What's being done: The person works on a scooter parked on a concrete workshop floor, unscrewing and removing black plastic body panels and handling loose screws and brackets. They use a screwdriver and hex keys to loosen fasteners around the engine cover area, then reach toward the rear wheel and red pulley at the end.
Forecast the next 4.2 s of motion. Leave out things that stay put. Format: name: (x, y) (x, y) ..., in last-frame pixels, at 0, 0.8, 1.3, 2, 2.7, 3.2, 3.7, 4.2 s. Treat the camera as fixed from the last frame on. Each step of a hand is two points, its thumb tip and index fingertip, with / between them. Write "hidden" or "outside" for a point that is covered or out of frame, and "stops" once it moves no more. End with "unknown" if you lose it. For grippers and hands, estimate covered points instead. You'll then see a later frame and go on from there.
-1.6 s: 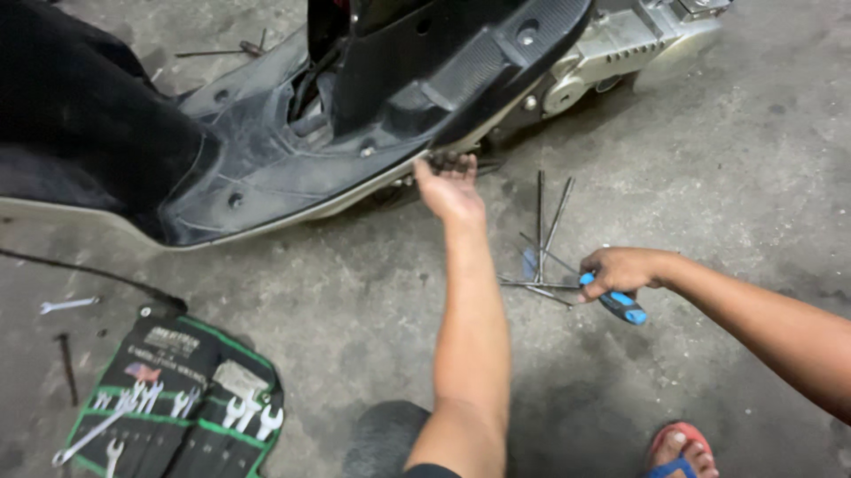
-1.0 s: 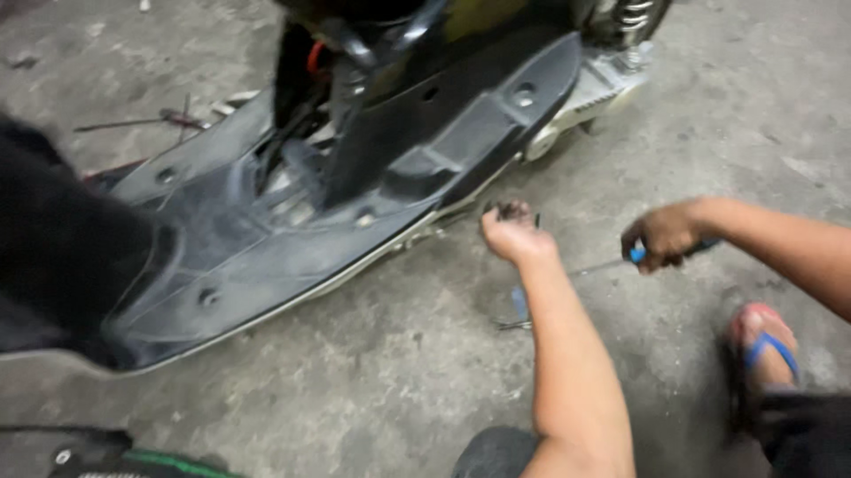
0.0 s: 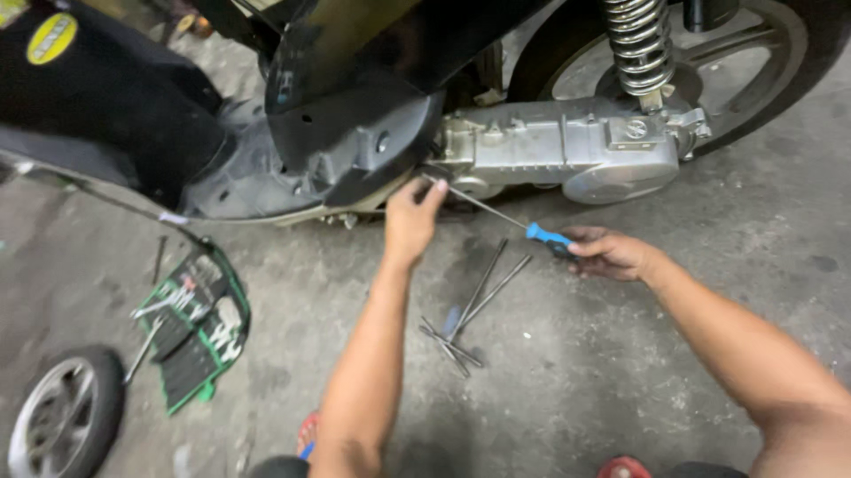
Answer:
blue and black screwdriver: (529, 230) (508, 230) (498, 242) (486, 241) (486, 227) (486, 229) (503, 224) (551, 234)
left hand: (442, 183)/(439, 182) (422, 167)/(423, 173) (450, 187)/(446, 191) (452, 189)/(447, 189) (455, 177)/(458, 182) (446, 173)/(446, 177) (419, 162)/(425, 158) (418, 157)/(431, 157)
right hand: (566, 246)/(544, 232) (542, 251)/(517, 235) (514, 283)/(528, 254) (491, 260)/(491, 235) (472, 229)/(476, 235) (472, 227)/(481, 218) (487, 225)/(494, 209) (532, 220)/(538, 215)

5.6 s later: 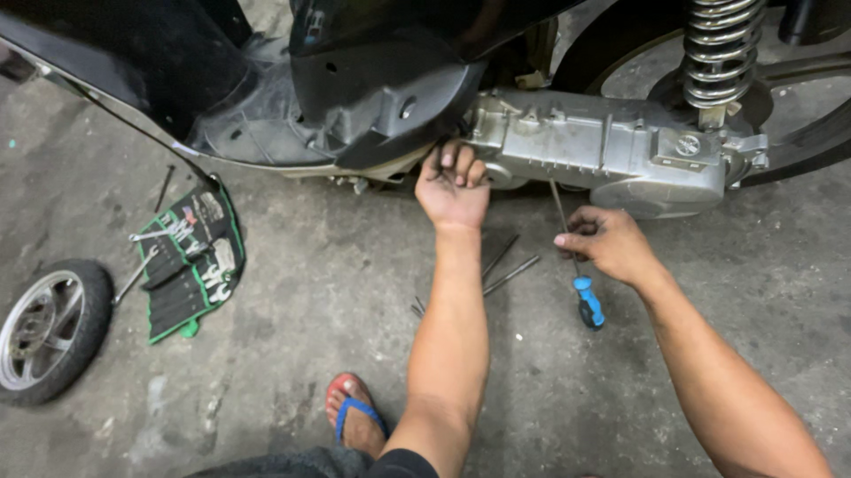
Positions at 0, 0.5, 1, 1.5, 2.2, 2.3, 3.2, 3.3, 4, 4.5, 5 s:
blue and black screwdriver: (574, 260) (559, 259) (515, 253) (478, 242) (520, 259) (539, 264) (480, 276) (490, 293) (599, 392) stops
steel T-handle socket wrench: (496, 260) (496, 260) (496, 260) (496, 260) (496, 260) (496, 260) (496, 260) (483, 267) (444, 289) (465, 313) (516, 362)
long silver side trim panel: (372, 171) (388, 172) (366, 188) (350, 180) (371, 180) (389, 180) (327, 186) (326, 188) (333, 193) (339, 196) (311, 196)
left hand: (434, 147)/(439, 158) (450, 158)/(454, 171) (433, 263)/(438, 262) (455, 234)/(445, 242) (257, 114)/(262, 114) (248, 118)/(251, 121) (411, 246)/(414, 198) (427, 255)/(431, 210) (427, 247)/(419, 238) (426, 238)/(443, 223) (442, 222)/(461, 223)
right hand: (560, 239)/(566, 233) (547, 235)/(554, 229) (510, 228)/(510, 221) (475, 216)/(461, 193) (524, 235)/(519, 212) (541, 242)/(538, 222) (496, 236)/(498, 211) (506, 247)/(505, 226) (449, 301)/(466, 310) (481, 345)/(486, 343) (539, 419)/(543, 392)

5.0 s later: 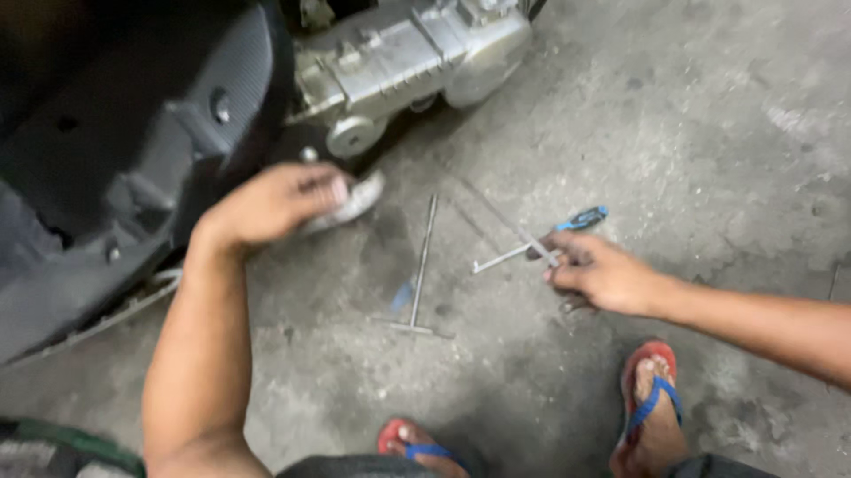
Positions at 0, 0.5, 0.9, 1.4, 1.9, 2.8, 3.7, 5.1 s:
steel T-handle socket wrench: (519, 231) (430, 204) (368, 223) (323, 212) (317, 226) (331, 221) (321, 219) (347, 200)
long silver side trim panel: (173, 276) (227, 250) (221, 258) (215, 254) stops
left hand: (340, 192)/(353, 187) (349, 203)/(336, 199) (328, 205)/(302, 205) (327, 192)/(286, 157) (333, 199)/(297, 179) (321, 189)/(304, 170) (320, 181)/(300, 164) (327, 180)/(319, 140)
right hand: (546, 278)/(528, 261) (467, 258)/(446, 233) (404, 293)/(384, 283) (346, 251)/(337, 244) (334, 266)/(326, 249) (354, 247)/(325, 239) (342, 248)/(318, 247) (346, 217)/(348, 225)

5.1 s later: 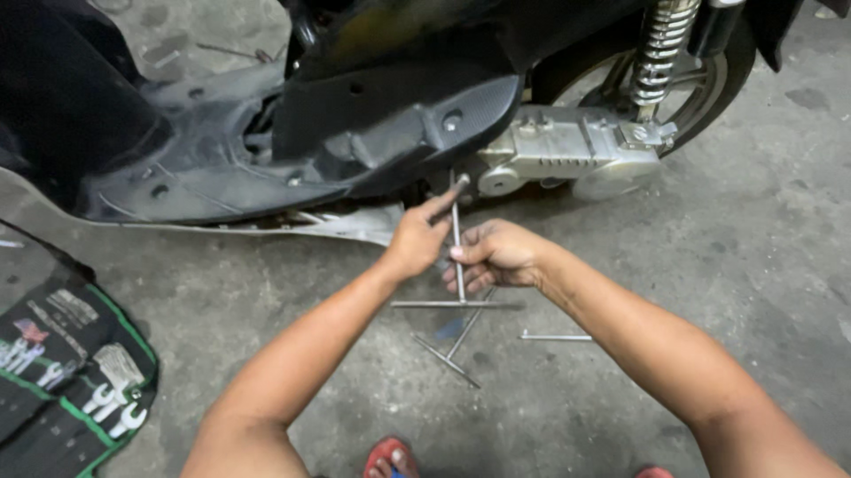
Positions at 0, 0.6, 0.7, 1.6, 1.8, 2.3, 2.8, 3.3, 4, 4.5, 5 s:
steel T-handle socket wrench: (457, 239) (458, 237) (459, 236) (456, 248) (462, 247) (456, 248) (449, 253) (448, 252) (463, 269) (589, 263) (728, 361)
left hand: (450, 217)/(459, 187) (444, 199)/(438, 192) (448, 196)/(449, 187) (458, 166)/(449, 152) (457, 167)/(448, 154) (456, 170)/(450, 157) (457, 171)/(453, 160) (457, 174)/(446, 161) (448, 177)/(447, 165) (432, 180)/(435, 162) (434, 182)/(428, 160)
right hand: (455, 250)/(450, 258) (459, 235)/(447, 237) (457, 234)/(453, 238) (461, 231)/(446, 231) (463, 229)/(449, 233) (453, 228)/(454, 237) (444, 220)/(438, 232) (454, 224)/(437, 222) (457, 251)/(454, 257) (599, 298)/(587, 290) (723, 343)/(708, 347)

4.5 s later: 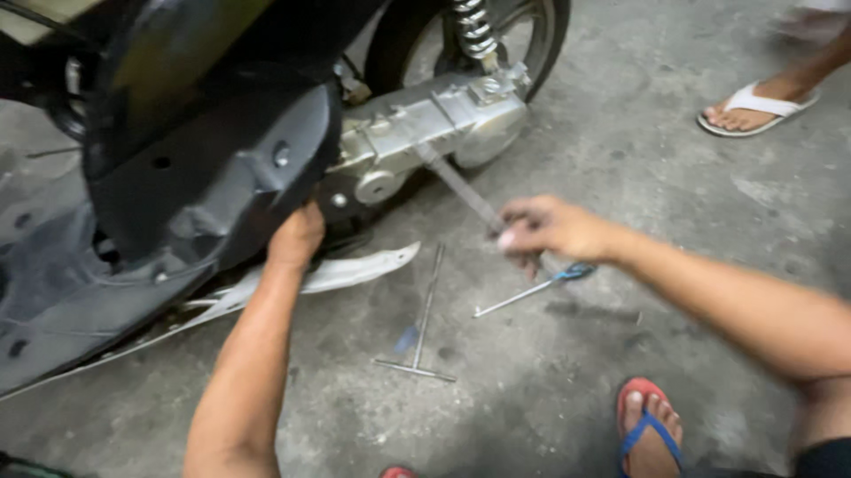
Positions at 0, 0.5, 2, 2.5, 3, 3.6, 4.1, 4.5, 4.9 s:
steel T-handle socket wrench: (489, 215) (648, 245) (533, 172) (540, 159) (529, 170) (533, 161) (527, 166) (526, 166) (533, 157)
left hand: (316, 194)/(312, 175) (316, 197)/(299, 179) (529, 171)/(531, 185) (547, 153)/(532, 174) (583, 194)/(544, 213) (526, 161)/(512, 180) (522, 148)/(534, 154) (516, 140)/(518, 160) (525, 132)/(516, 150)
right hand: (509, 244)/(498, 240) (637, 232)/(630, 239) (601, 215)/(545, 199) (640, 182)/(564, 181) (549, 206)/(529, 204) (571, 242)/(554, 161) (538, 190)/(525, 199) (537, 184)/(529, 189) (545, 180)/(535, 187)

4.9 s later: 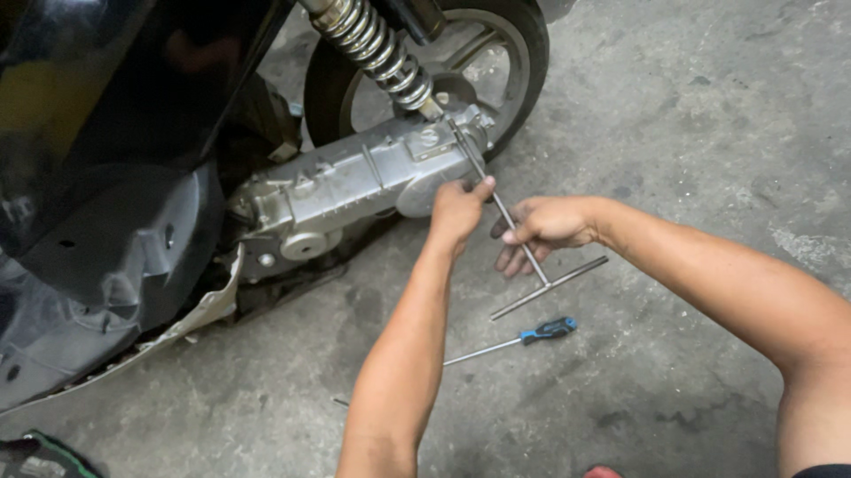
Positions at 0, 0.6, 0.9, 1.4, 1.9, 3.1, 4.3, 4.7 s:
steel T-handle socket wrench: (500, 206) (494, 214) (498, 213) (501, 210) (500, 220) (507, 230) (467, 365) (341, 423)
left hand: (492, 177)/(487, 193) (490, 182)/(480, 199) (485, 172)/(484, 196) (491, 172)/(487, 190) (483, 146)/(449, 124) (476, 151)/(454, 130) (302, 379)/(302, 384) (294, 362)/(298, 352)
right hand: (506, 237)/(499, 241) (497, 244)/(508, 247) (500, 242)/(507, 245) (498, 237)/(504, 241) (498, 230)/(497, 229) (492, 230)/(499, 226) (475, 381)/(466, 365) (345, 431)/(344, 416)

